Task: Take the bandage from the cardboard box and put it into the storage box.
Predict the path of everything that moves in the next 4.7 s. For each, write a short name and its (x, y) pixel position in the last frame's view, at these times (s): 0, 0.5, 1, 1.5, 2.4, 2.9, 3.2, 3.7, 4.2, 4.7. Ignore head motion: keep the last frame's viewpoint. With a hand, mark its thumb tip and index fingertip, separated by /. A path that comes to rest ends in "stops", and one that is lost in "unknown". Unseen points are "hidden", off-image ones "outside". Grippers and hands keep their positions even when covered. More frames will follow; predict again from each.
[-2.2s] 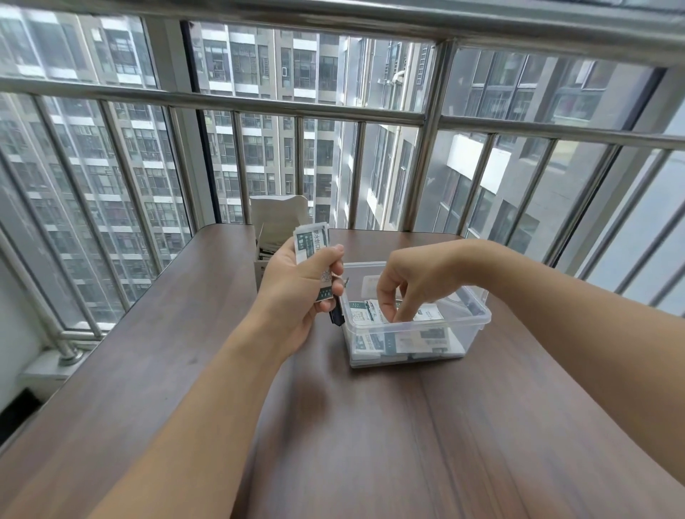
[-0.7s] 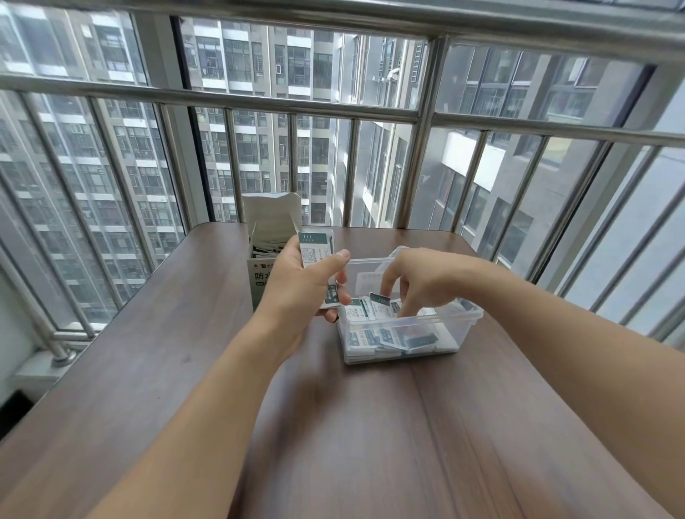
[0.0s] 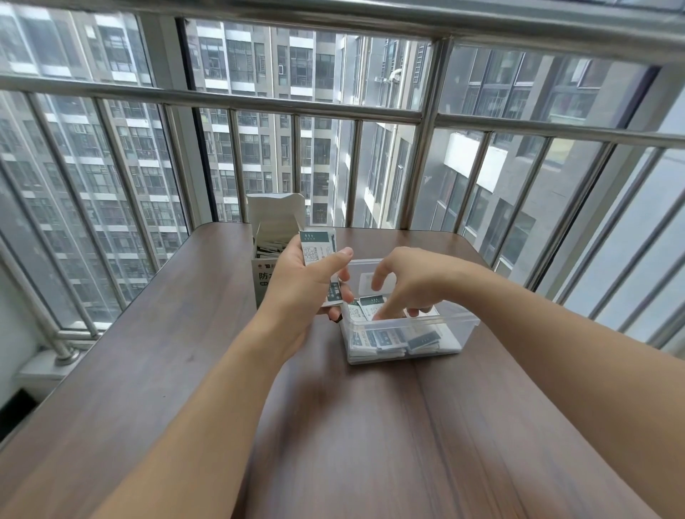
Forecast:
stack of wrapped bandages: (321, 266) (326, 267) (341, 262) (350, 257) (439, 295) (443, 318) (444, 322) stops
left hand: (351, 251)/(339, 247) (342, 239)/(339, 245) (323, 222)/(362, 252) (331, 230)/(360, 255) (408, 324)/(373, 324) (408, 331)/(370, 333) (407, 331)/(369, 330) (408, 338)/(385, 324) stops
right hand: (373, 318)/(377, 288) (361, 315)/(384, 298) (346, 228)/(325, 218) (349, 245)/(342, 244) (436, 281)/(427, 286) (435, 305)/(403, 290) (442, 297)/(401, 288) (421, 304)/(393, 283) (431, 306)/(396, 297) (404, 316)/(389, 296)

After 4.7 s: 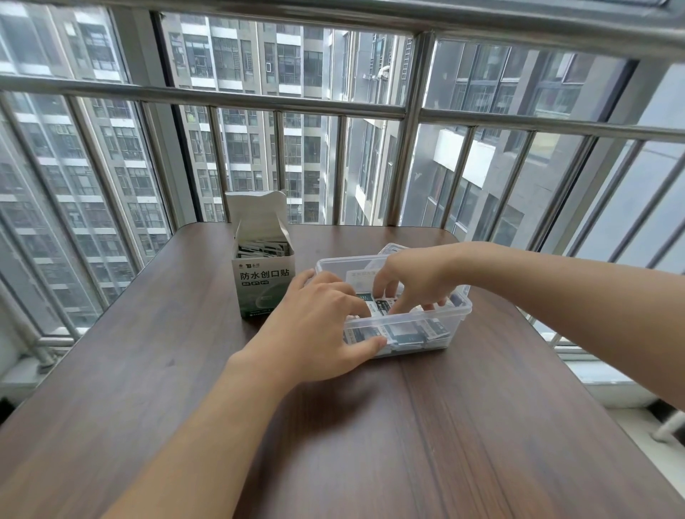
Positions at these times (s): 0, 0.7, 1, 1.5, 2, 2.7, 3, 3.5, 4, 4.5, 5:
stack of wrapped bandages: hidden hidden hidden hidden hidden (313, 236) (321, 257) (327, 247) (361, 289) (348, 323) (346, 325)
left hand: (391, 334)/(370, 317) (340, 255)/(326, 248) (269, 280)/(222, 221) (297, 288)/(237, 230) (299, 287)/(235, 226) (266, 182)/(316, 206) (312, 219)/(356, 250) (308, 221)/(328, 237) (307, 224)/(319, 245) (320, 241)/(329, 253) (324, 244)/(330, 256)
right hand: (390, 313)/(375, 293) (354, 250)/(347, 243) (264, 235)/(252, 235) (266, 239)/(255, 250) (275, 241)/(268, 256) (344, 212)/(329, 212) (335, 227)/(320, 213) (332, 225)/(311, 221) (366, 269)/(353, 273) (342, 310)/(332, 295) (334, 294)/(327, 270)

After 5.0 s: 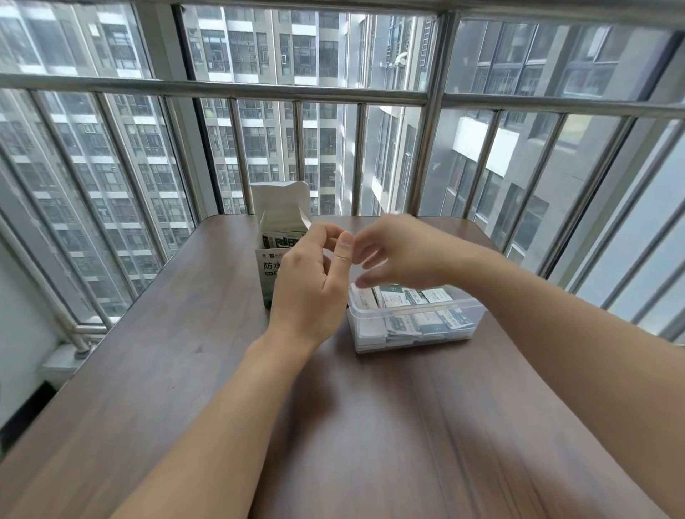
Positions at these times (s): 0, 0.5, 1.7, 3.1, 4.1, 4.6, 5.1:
green and white cardboard bandage box: (275, 262) (275, 262) (275, 262) (292, 267) (297, 264) (298, 266) (289, 262)
left hand: (346, 232)/(352, 244) (360, 240)/(363, 267) (350, 235)/(354, 253) (306, 305)/(275, 251) (304, 304)/(281, 249) (305, 304)/(279, 249) (301, 294)/(267, 237)
right hand: (356, 284)/(349, 260) (375, 299)/(400, 288) (377, 302)/(400, 293) (304, 236)/(292, 240) (296, 232)/(298, 235) (300, 236)/(298, 236) (303, 189)/(303, 189)

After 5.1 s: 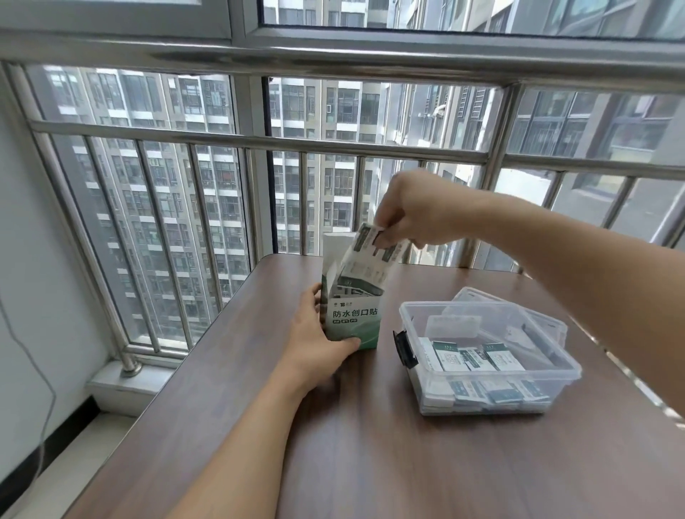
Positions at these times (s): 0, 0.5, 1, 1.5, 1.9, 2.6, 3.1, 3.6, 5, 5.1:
stack of wrapped bandages: (369, 260) (382, 307) (399, 319) (388, 315) (380, 325) (413, 318) (489, 340) (484, 359) (456, 366) (456, 367)
left hand: (361, 343)/(331, 283) (372, 261)/(400, 289) (400, 291)/(426, 317) (411, 317)/(415, 316) (409, 305)/(406, 336) (447, 311)/(437, 317) (462, 389)/(443, 355) (458, 394)/(442, 357) stops
right hand: (377, 243)/(377, 243) (395, 292)/(421, 308) (417, 291)/(397, 259) (375, 281)/(367, 272) (379, 291)/(363, 292) (430, 301)/(424, 301) (491, 326)/(488, 331) (486, 359)/(477, 347) (448, 361)/(433, 331) (447, 360)/(434, 332)

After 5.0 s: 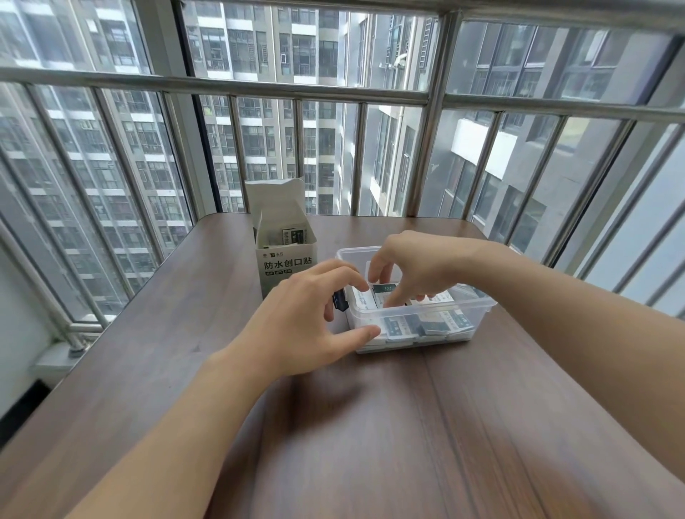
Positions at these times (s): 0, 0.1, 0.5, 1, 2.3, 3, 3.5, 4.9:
green and white cardboard bandage box: (287, 258) (287, 258) (287, 258) (287, 258) (289, 261) (278, 270) (277, 257) (270, 264)
left hand: (380, 331)/(371, 294) (380, 331)/(371, 294) (381, 330)/(371, 293) (381, 330)/(371, 293) (300, 290)/(243, 234) (273, 304)/(265, 245) (273, 278)/(262, 235) (231, 186)/(294, 199)
right hand: (384, 303)/(372, 277) (383, 302)/(372, 277) (383, 305)/(368, 278) (415, 298)/(399, 273) (302, 220)/(284, 225) (285, 262)/(277, 237) (294, 256)/(289, 257) (329, 201)/(319, 211)

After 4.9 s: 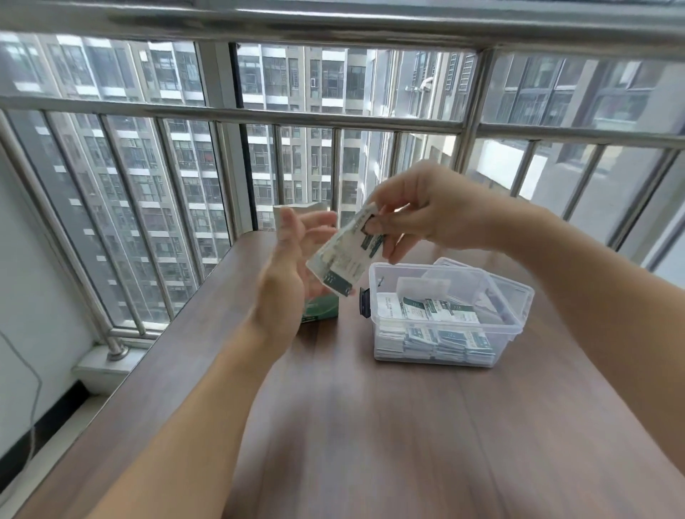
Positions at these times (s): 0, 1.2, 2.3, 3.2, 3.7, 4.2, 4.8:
stack of wrapped bandages: (349, 251) (473, 294) (450, 322) (422, 316) (420, 317) (443, 325) (444, 325)
left hand: (288, 214)/(340, 225) (428, 322)/(418, 300) (462, 354)/(418, 339) (464, 358)/(424, 330) (466, 359)/(424, 334) (465, 362)/(418, 340) (462, 361)/(415, 340)
right hand: (373, 228)/(364, 237) (474, 284)/(469, 290) (446, 318)/(451, 304) (417, 317)/(406, 308) (422, 316)/(410, 280) (447, 343)/(418, 293) (439, 326)/(434, 302)

